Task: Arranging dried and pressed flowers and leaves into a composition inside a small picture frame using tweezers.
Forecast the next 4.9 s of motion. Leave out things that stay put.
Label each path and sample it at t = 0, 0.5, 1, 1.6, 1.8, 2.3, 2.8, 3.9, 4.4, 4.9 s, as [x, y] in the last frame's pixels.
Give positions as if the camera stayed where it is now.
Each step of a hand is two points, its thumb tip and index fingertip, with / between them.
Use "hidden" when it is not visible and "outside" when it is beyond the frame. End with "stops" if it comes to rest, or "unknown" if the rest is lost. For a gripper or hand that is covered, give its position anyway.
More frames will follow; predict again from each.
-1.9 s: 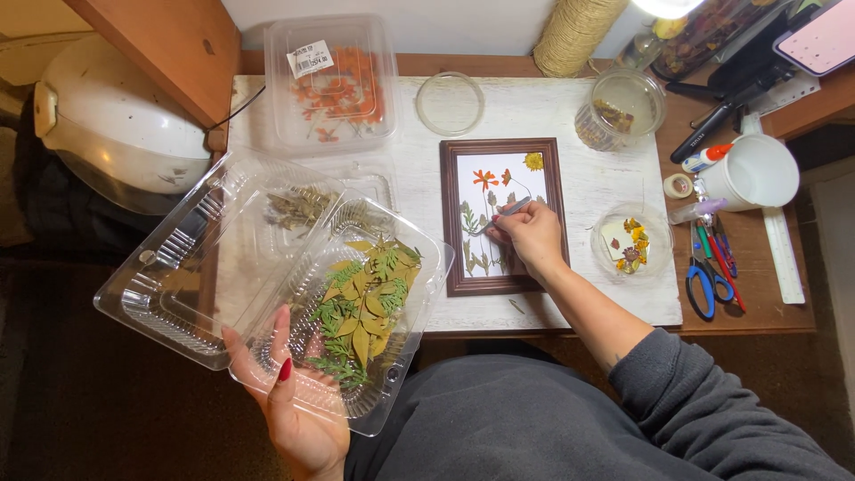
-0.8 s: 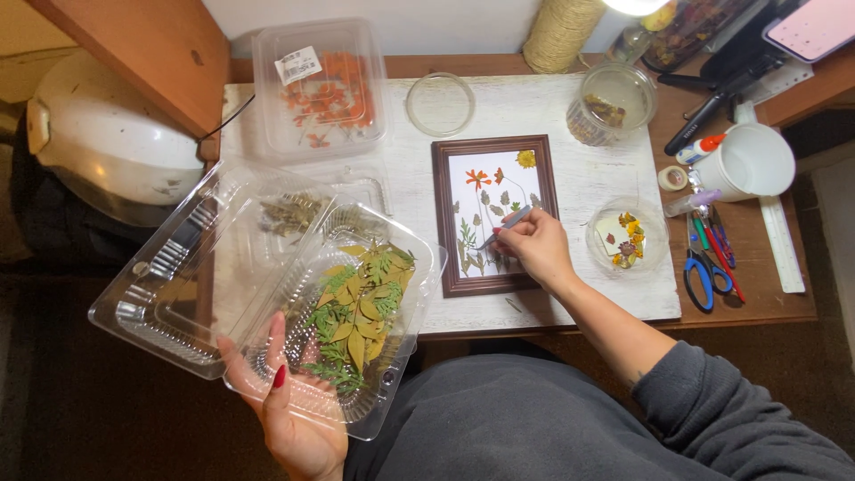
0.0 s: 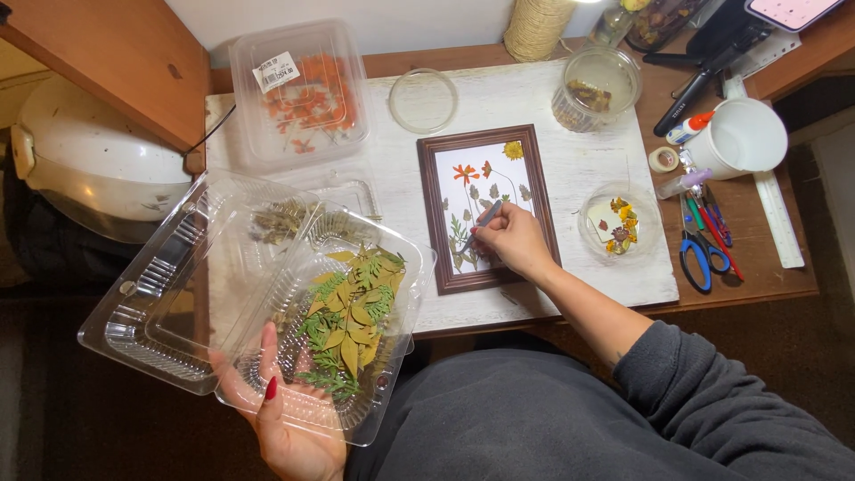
right hand: [478, 229]/[483, 225] [479, 232]/[482, 227] [482, 232]/[488, 228] [484, 211]/[491, 203] [483, 215]/[488, 207] [480, 219]/[484, 212] [486, 220]/[490, 212] [490, 215]/[496, 210] [490, 219]/[499, 216] [482, 242]/[490, 237]

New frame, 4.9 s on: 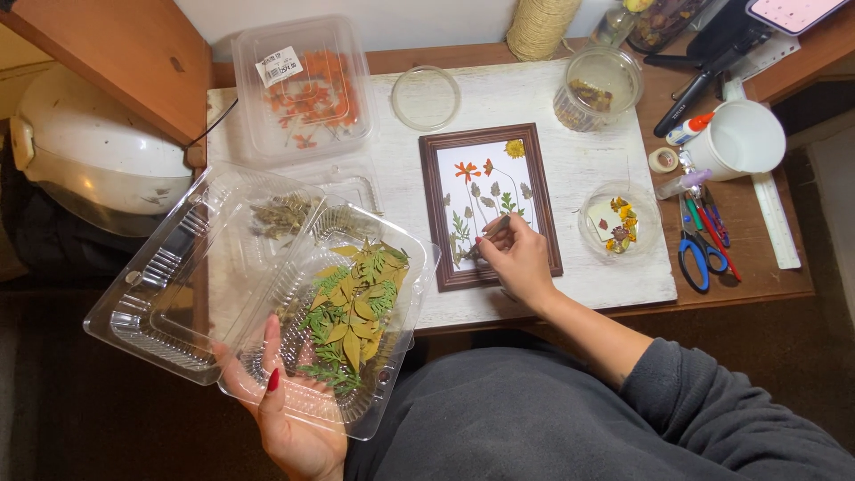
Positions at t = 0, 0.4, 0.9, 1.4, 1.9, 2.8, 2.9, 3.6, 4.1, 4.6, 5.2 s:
metal tweezers: [492, 231] [493, 235] [540, 249] [521, 242] [512, 242] [490, 245] [489, 244] [517, 225] [475, 187] [470, 189] [491, 197]
clear clamshell box of green pressed leaves: [272, 298] [270, 299] [269, 294] [264, 294] [258, 302] [261, 303] [260, 304] [261, 308] [253, 312] [247, 316] [254, 308]
left hand: [277, 370]/[214, 339] [274, 372]/[212, 340] [279, 364]/[215, 336] [272, 373]/[206, 340] [270, 376]/[204, 344] [271, 380]/[208, 347] [271, 380]/[208, 347] [271, 384]/[207, 352] [266, 391]/[201, 355] [259, 392]/[197, 360] [265, 381]/[203, 350]
right hand: [482, 239]/[490, 234] [484, 243]/[492, 237] [539, 253]/[542, 244] [516, 244]/[521, 237] [505, 247]/[509, 239] [482, 245]/[489, 241] [481, 246]/[489, 242] [510, 231]/[517, 222] [476, 194]/[481, 173] [475, 202]/[474, 188] [487, 203]/[495, 195]

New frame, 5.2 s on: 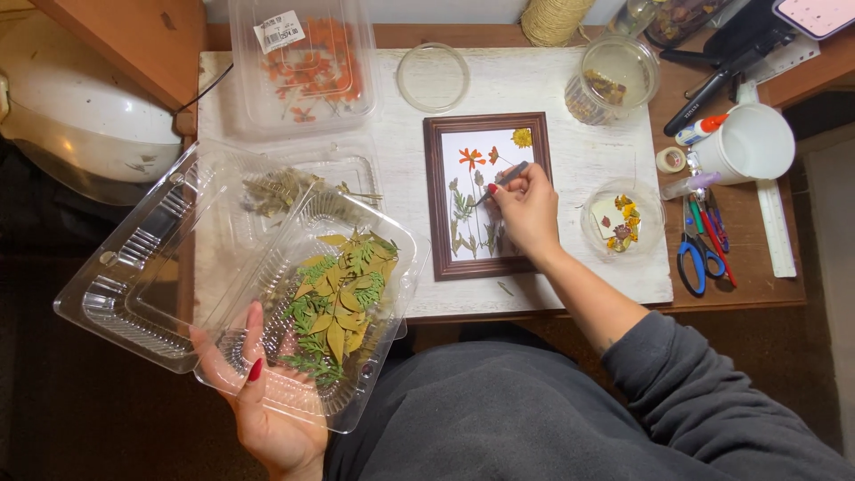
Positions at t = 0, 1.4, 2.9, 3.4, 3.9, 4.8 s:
metal tweezers: [500, 183] [499, 201] [562, 181] [577, 178] [575, 175] [567, 167]
clear clamshell box of green pressed leaves: [248, 285] [254, 278] [281, 243] hidden hidden [273, 269]
left hand: [259, 362]/[194, 325] [264, 356]/[196, 319] [281, 278]/[239, 269] unknown
right hand: [495, 189]/[503, 181] [494, 206]/[503, 199] [566, 183]/[567, 176] [576, 181]/[573, 175] [565, 185]/[566, 175] [557, 176]/[562, 167]

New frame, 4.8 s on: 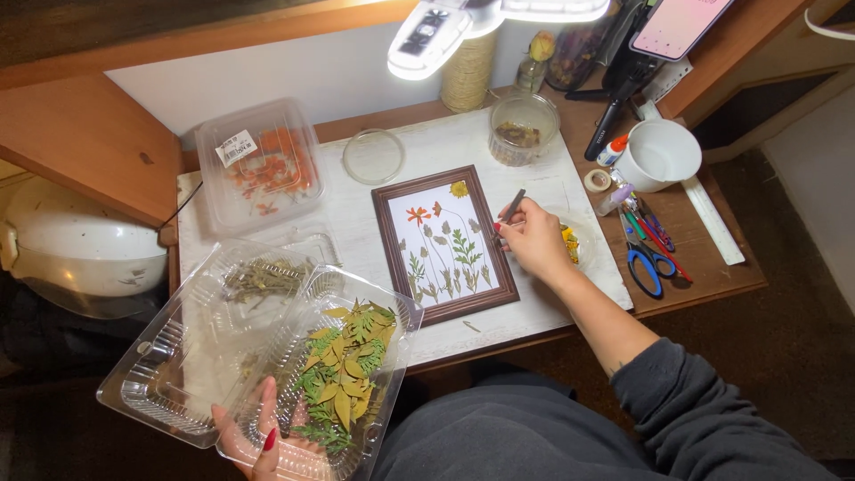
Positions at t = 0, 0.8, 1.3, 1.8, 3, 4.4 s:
metal tweezers: [506, 216] [508, 226] [485, 260] [474, 284] [559, 270] [524, 228]
clear clamshell box of green pressed leaves: [267, 358] [266, 358] [267, 360] [238, 238] [235, 151] [247, 159]
left hand: [250, 423]/[230, 395] [277, 431]/[212, 411] [249, 437]/[206, 392] [254, 291]/[214, 287] [220, 183]/[214, 199] [453, 336]/[448, 307]
right hand: [500, 225]/[503, 217] [500, 236]/[504, 228] [481, 268]/[476, 260] [477, 277]/[466, 286] [557, 273]/[547, 275] [521, 235]/[518, 229]

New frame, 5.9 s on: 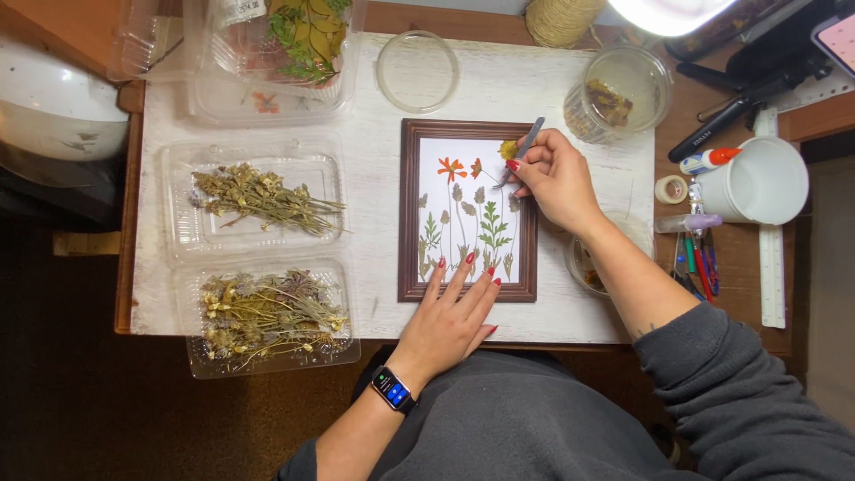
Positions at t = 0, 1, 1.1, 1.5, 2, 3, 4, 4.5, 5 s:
metal tweezers: [520, 152] [506, 158] [507, 158] [519, 164] [520, 175] [491, 217] [523, 212] [522, 208] [513, 205]
thin dried stem with grey bud: [480, 203] [484, 201] [482, 200] [488, 208] [476, 263] [451, 307] stops
large green lobed leaf: [493, 227] [493, 227] [493, 227] [493, 227] [493, 227] [481, 241] [486, 246] stops
left hand: [494, 328]/[493, 283] [492, 329]/[490, 281] [492, 329]/[490, 280] [488, 314]/[479, 281] [482, 272]/[475, 253] [444, 298]/[447, 290] stops
right hand: [517, 163]/[521, 145] [502, 169]/[504, 160] [503, 170]/[504, 162] [516, 175]/[517, 169] [517, 184]/[519, 178] [502, 227]/[501, 219] [525, 214]/[534, 212] [512, 209]/[531, 206] [503, 206]/[520, 202]

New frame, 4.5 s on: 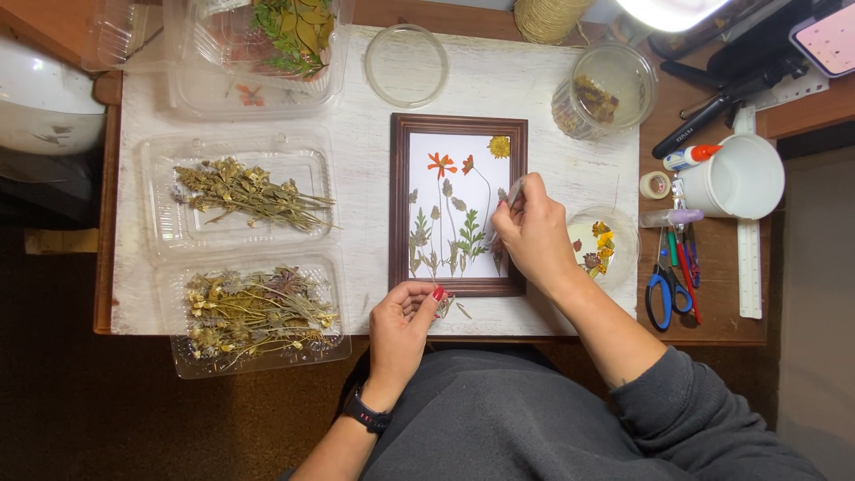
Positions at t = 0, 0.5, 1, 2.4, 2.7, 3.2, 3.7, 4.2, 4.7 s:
metal tweezers: [509, 203] [499, 199] [504, 200] [497, 183] [493, 182] [491, 186] [533, 180] [570, 201] [499, 209]
thin dried stem with grey bud: [444, 305] [439, 304] [440, 305] [446, 308] [446, 309] [451, 308] [507, 297] [525, 309] [525, 309]
left hand: [436, 295]/[439, 290] [432, 295]/[435, 291] [433, 295]/[436, 290] [438, 299]/[442, 294] [438, 300]/[441, 294] [445, 299]/[449, 294] [470, 313]/[470, 306] stops
right hand: [499, 204]/[517, 200] [490, 201]/[507, 197] [497, 203]/[510, 200] [496, 179]/[502, 185] [490, 179]/[492, 181] [485, 183]/[490, 187] [529, 175]/[532, 177] [564, 193]/[562, 211] [506, 230]/[509, 213]

